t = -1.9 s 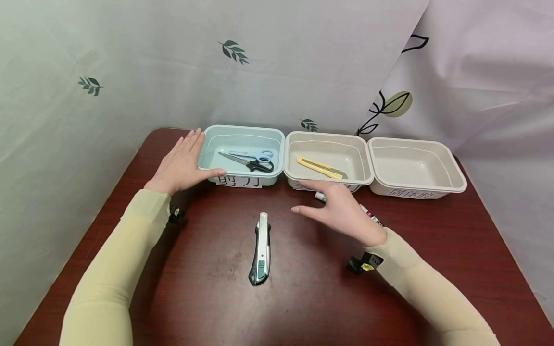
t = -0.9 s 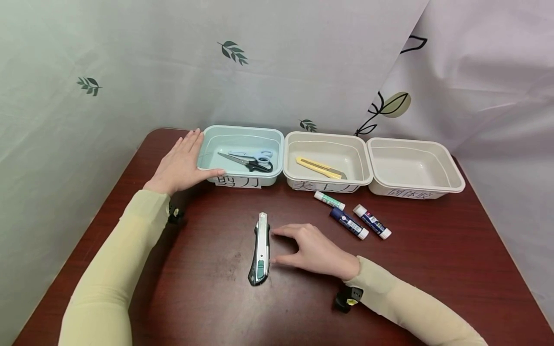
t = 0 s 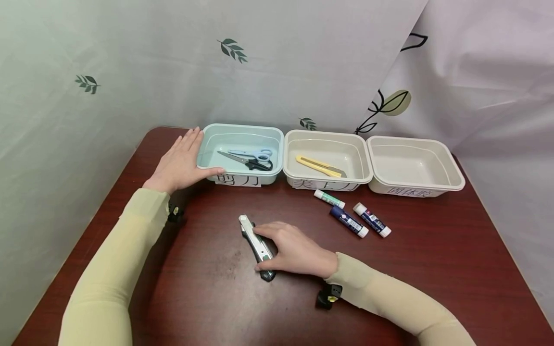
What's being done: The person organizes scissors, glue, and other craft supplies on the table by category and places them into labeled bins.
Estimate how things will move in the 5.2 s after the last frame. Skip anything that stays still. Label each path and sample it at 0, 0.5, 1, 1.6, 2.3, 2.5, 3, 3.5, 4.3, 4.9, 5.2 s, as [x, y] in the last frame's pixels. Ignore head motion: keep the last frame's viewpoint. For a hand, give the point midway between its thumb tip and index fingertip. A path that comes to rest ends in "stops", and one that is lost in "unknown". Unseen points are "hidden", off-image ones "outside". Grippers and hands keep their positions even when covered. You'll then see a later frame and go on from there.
silver and green utility knife: [257, 248] [255, 242] [257, 240] [256, 240] [262, 234] [266, 226] [289, 198] [313, 183] [335, 153] [325, 154] [320, 159]
right hand: [249, 250] [260, 243] [268, 241] [267, 243] [274, 237] [278, 228] [299, 201] [324, 188] [348, 159] [335, 155] [330, 157]

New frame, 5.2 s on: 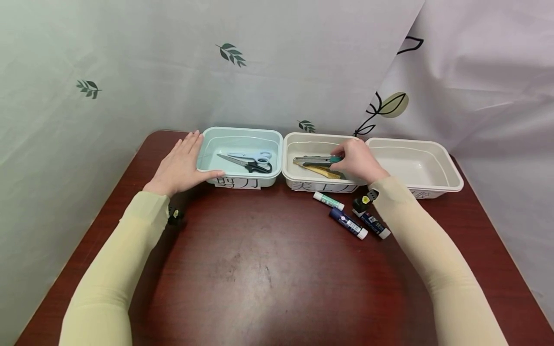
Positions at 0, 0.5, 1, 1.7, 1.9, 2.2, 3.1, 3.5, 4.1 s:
right hand: [329, 159] [330, 159] [333, 153] [351, 149] [355, 151] [361, 158] [369, 187] [369, 201] [367, 214]

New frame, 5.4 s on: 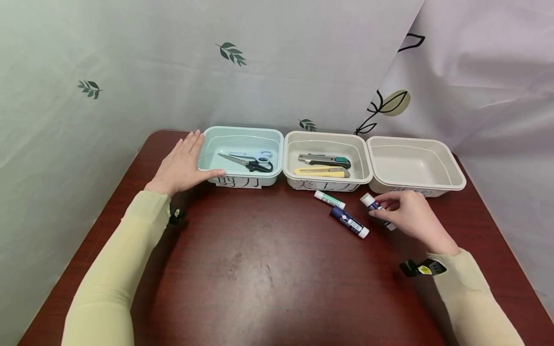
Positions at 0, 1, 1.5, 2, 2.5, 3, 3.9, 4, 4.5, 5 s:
navy glue stick with white ends: [378, 211] [412, 155] [405, 152] [398, 165] [390, 173] stops
right hand: [372, 209] [407, 150] [400, 146] [394, 160] [401, 154] [408, 147] [391, 162] [388, 165] [373, 178] [362, 193]

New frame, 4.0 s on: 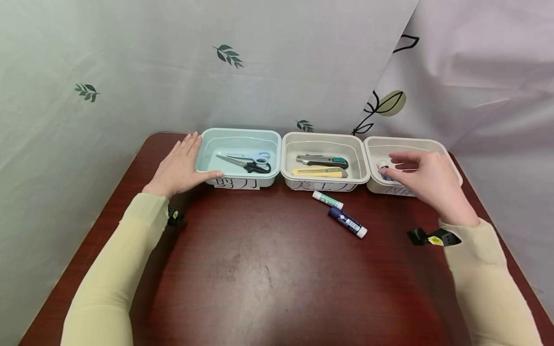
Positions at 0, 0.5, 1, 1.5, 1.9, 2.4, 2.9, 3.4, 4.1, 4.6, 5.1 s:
navy glue stick with blue cap: [347, 222] [347, 222] [347, 222] [347, 222] [347, 222] [346, 222] [346, 222] [345, 223] [344, 222] [348, 217] [356, 211]
right hand: [385, 165] [370, 178] [360, 193] [352, 208] [348, 216] [345, 222] [345, 222] [344, 224] [344, 223] [347, 219] [355, 212]

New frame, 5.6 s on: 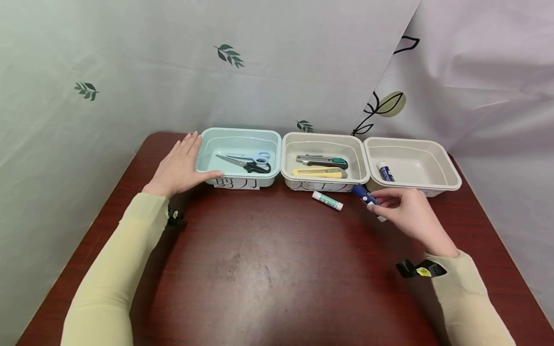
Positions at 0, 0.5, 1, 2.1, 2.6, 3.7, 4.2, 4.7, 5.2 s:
navy glue stick with blue cap: [370, 203] [383, 197] [394, 193] [419, 174] [428, 157] [414, 163] [408, 168] [398, 171] [398, 171]
right hand: [369, 204] [383, 197] [394, 192] [425, 176] [432, 159] [416, 162] [412, 167] [413, 167] [415, 161]

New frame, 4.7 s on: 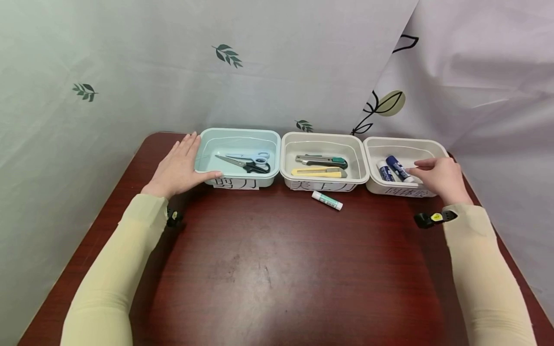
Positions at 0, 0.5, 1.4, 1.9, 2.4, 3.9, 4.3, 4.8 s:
right hand: [413, 166] [415, 160] [412, 150] [403, 150] [392, 151] [342, 189] [338, 198] [334, 202]

